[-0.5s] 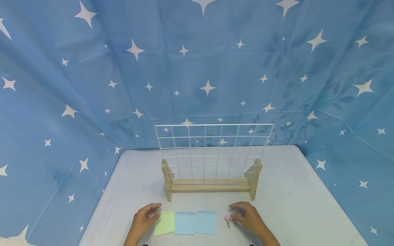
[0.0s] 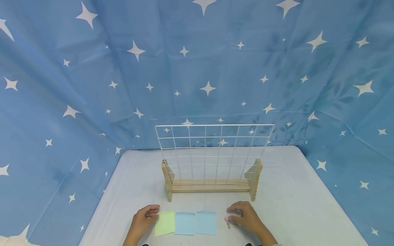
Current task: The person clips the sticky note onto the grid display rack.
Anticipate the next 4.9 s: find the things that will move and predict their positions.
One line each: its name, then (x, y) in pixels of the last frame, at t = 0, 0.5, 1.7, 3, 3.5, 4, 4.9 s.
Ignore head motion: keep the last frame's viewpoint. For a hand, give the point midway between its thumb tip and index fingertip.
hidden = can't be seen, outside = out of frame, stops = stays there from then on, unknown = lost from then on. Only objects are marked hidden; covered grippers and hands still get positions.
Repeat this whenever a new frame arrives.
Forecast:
green sticky note: (165, 223) (165, 223) (161, 218) (161, 205) (161, 206) (163, 203) (164, 197)
wooden clip with pink top: (228, 221) (228, 222) (230, 214) (231, 197) (228, 194) (225, 193) (222, 185)
left hand: (161, 213) (160, 216) (154, 215) (155, 200) (156, 199) (157, 197) (159, 190)
right hand: (230, 216) (230, 220) (234, 213) (233, 194) (231, 190) (227, 189) (223, 183)

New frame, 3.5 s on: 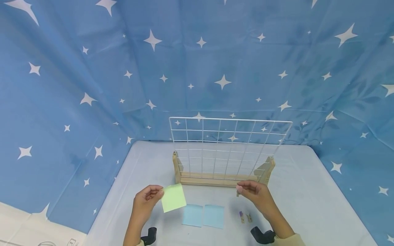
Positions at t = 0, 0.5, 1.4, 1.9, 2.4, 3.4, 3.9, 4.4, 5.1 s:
green sticky note: (173, 197) (175, 195) (178, 189) (179, 187) (179, 184) (190, 177) (191, 171) (192, 167) (195, 162)
wooden clip with pink top: (238, 191) (235, 189) (232, 181) (231, 178) (230, 175) (231, 169) (229, 165) (226, 161) (224, 156)
left hand: (166, 191) (167, 189) (170, 182) (172, 178) (172, 174) (184, 166) (185, 161) (186, 157) (188, 152)
right hand: (241, 187) (237, 185) (234, 179) (233, 175) (232, 172) (232, 166) (231, 163) (228, 159) (226, 153)

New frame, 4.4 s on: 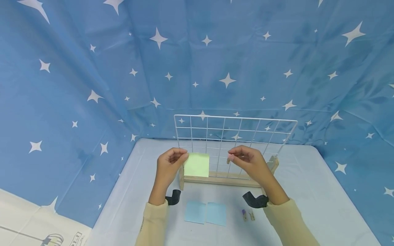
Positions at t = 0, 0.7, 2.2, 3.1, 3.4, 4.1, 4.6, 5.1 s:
green sticky note: (196, 165) (199, 160) (198, 152) (199, 144) (198, 142) (198, 140) stops
wooden clip with pink top: (230, 159) (228, 154) (220, 145) (218, 140) (217, 138) (213, 135) (209, 131) (205, 129)
left hand: (191, 154) (193, 150) (191, 141) (191, 134) (191, 132) (192, 130) stops
right hand: (232, 157) (230, 152) (224, 143) (223, 138) (222, 136) (217, 133) (214, 129) (210, 127)

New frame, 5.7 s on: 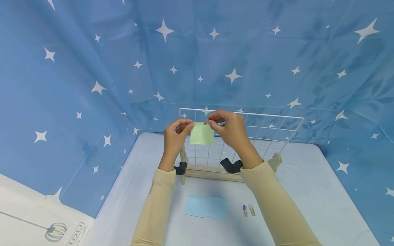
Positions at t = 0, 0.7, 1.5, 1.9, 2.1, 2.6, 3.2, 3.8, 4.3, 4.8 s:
left hand: (196, 123) (196, 123) (197, 122) (196, 122) (196, 121) (193, 124) (194, 133) (194, 143) (193, 150) (193, 158)
right hand: (211, 121) (209, 119) (207, 120) (207, 118) (208, 117) (211, 120) (215, 130) (219, 142) (223, 152) (227, 161)

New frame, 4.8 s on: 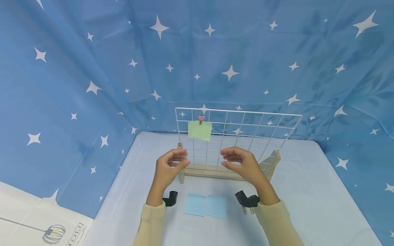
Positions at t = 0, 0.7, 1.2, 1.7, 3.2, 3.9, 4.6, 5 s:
left hand: (190, 157) (191, 168) (193, 173) (195, 178) (195, 187) (193, 191) (192, 194) (192, 196)
right hand: (225, 160) (232, 170) (235, 176) (238, 182) (247, 196) (249, 202) (247, 207) (248, 208)

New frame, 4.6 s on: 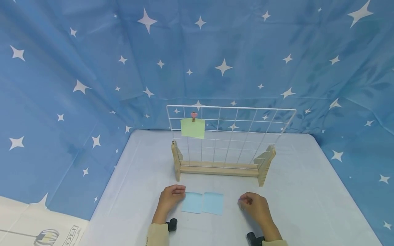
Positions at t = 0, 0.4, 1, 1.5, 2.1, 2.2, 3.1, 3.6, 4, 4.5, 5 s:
blue sticky note: (192, 202) (193, 204) (189, 199) (188, 195) (191, 193) (192, 193) (200, 189) (203, 184) (207, 180) (212, 179) (214, 174)
wooden clip with purple top: (241, 204) (241, 204) (242, 199) (244, 193) (243, 189) (243, 189) (244, 180) (246, 175) (246, 171) (246, 167) (247, 162)
left hand: (188, 192) (188, 194) (182, 192) (181, 188) (184, 185) (185, 185) (193, 177) (196, 174) (201, 169) (205, 167) (206, 162)
right hand: (244, 203) (245, 204) (246, 199) (248, 192) (246, 188) (246, 187) (246, 179) (248, 174) (249, 171) (249, 167) (250, 162)

